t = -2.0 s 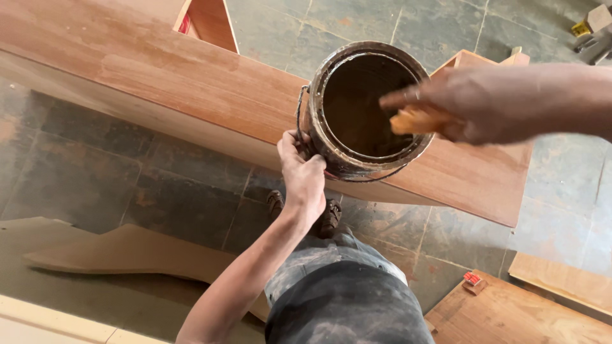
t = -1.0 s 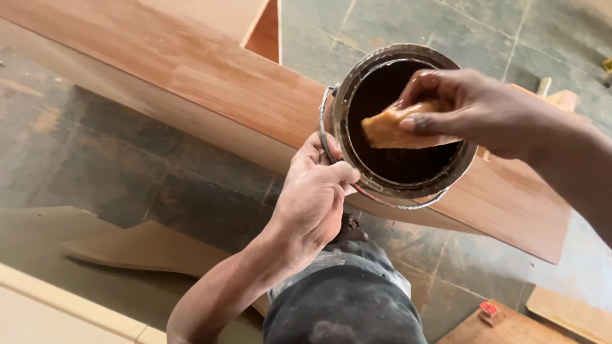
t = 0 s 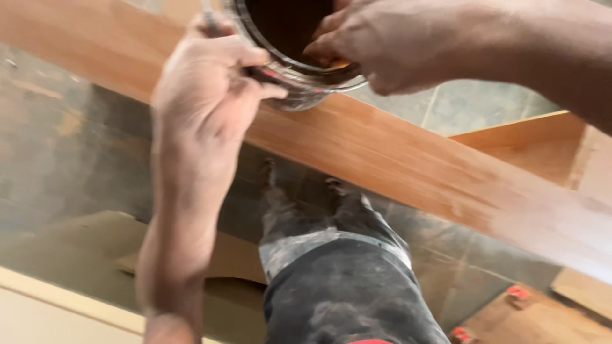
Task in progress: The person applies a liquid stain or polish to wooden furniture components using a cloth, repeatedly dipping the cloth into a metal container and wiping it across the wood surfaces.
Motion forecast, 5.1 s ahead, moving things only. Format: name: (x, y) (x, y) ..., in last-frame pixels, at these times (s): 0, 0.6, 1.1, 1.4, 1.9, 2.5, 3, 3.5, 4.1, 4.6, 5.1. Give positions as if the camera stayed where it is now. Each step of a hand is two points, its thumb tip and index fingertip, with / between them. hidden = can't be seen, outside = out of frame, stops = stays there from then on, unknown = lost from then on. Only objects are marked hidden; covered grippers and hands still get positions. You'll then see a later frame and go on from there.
metal stain can with wire handle: (296, 40) outside outside outside outside stops
orange polishing cloth: (335, 64) outside outside outside outside outside outside outside outside outside (355, 157)
left hand: (254, 50)/(236, 35) outside outside outside outside outside outside outside outside outside (255, 22)/outside
right hand: (370, 62)/(313, 52) outside outside outside unknown

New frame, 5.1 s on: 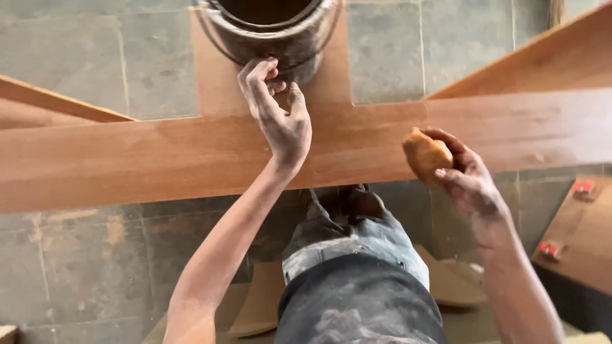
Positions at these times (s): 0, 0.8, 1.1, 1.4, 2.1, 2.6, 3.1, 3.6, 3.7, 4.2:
orange polishing cloth: (427, 156) (445, 161) outside outside (506, 124) (262, 152) (39, 155) (9, 150) (0, 149) (319, 148)
left hand: (294, 87)/(277, 61) (422, 54)/(436, 27) (479, 55)/(498, 30) (536, 67)/(556, 45) (413, 158)/(411, 152) (272, 224)/(260, 231) (86, 240)/(52, 251) outside outside (107, 139)/(82, 122)
right hand: (437, 175)/(427, 134) (434, 181)/(444, 155) outside outside (538, 131)/(501, 147) (275, 143)/(250, 164) (43, 145)/(45, 152) unknown

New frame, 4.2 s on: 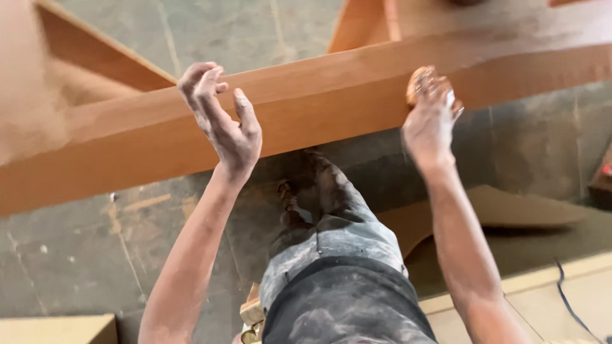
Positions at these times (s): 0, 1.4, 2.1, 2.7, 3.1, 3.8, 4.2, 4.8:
orange polishing cloth: (421, 86) outside (444, 55) hidden hidden (288, 75) (414, 53) outside
left hand: (233, 92)/(219, 70) (404, 14)/(359, 7) (303, 122)/(282, 113) (69, 227)/outside outside (170, 141)/(124, 133) (278, 93)/(271, 69) outside
right hand: (419, 111)/(425, 76) outside (454, 80)/(425, 66) unknown

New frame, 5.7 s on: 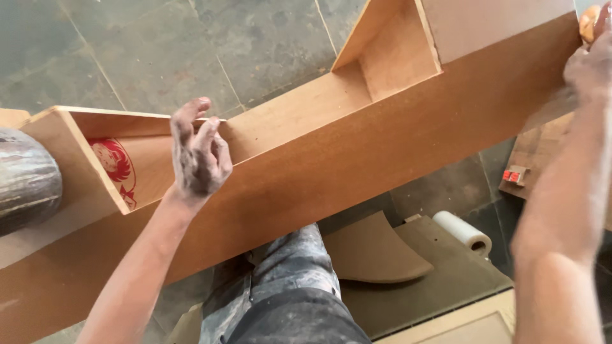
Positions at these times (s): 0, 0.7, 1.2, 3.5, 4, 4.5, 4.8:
orange polishing cloth: (452, 104) (561, 74) (492, 105) hidden outside outside outside
left hand: (211, 130)/(213, 117) (268, 138)/(289, 131) (152, 189)/(137, 194) outside outside outside outside

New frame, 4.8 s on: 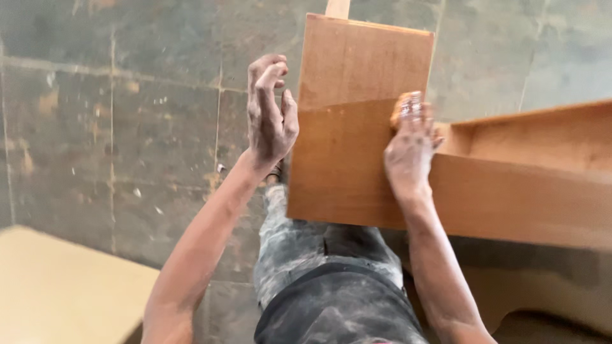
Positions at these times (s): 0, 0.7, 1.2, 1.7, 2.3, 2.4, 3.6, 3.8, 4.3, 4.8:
orange polishing cloth: (405, 112) (396, 115) (334, 84) (325, 60) (471, 89) (452, 132) outside outside outside outside
left hand: (284, 92)/(282, 65) (291, 40)/(300, 7) (288, 24)/outside (268, 32)/outside (278, 53)/(282, 15) (309, 72)/(321, 40) outside outside outside outside
right hand: (397, 137)/(406, 101) (379, 141)/(397, 110) (329, 102)/(336, 72) (308, 67)/(319, 40) (451, 109)/(477, 78) (447, 150)/(486, 122) outside outside outside outside

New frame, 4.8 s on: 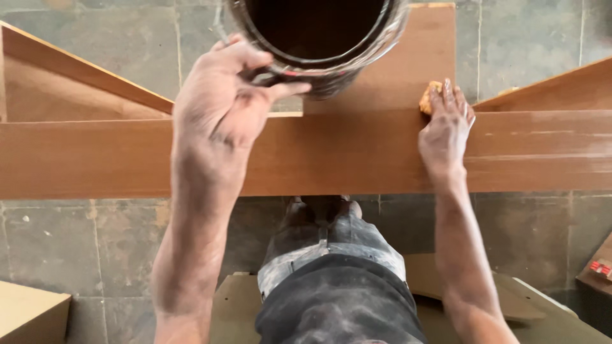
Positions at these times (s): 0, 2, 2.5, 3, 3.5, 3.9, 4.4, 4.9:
metal stain can with wire handle: (316, 36) (228, 50) (225, 58) (228, 60) (200, 40) outside outside (587, 19)
orange polishing cloth: (434, 98) (406, 52) (308, 44) (393, 20) (448, 11) outside outside outside
left hand: (263, 56)/(256, 35) (201, 74)/(204, 66) (199, 83)/(198, 77) (200, 90)/(197, 77) (177, 77)/(182, 65) (277, 14)/outside outside (610, 40)/(609, 18)
right hand: (441, 119)/(441, 83) (404, 79)/(394, 45) (305, 74)/(291, 43) (376, 46)/(382, 9) (442, 37)/outside outside outside outside

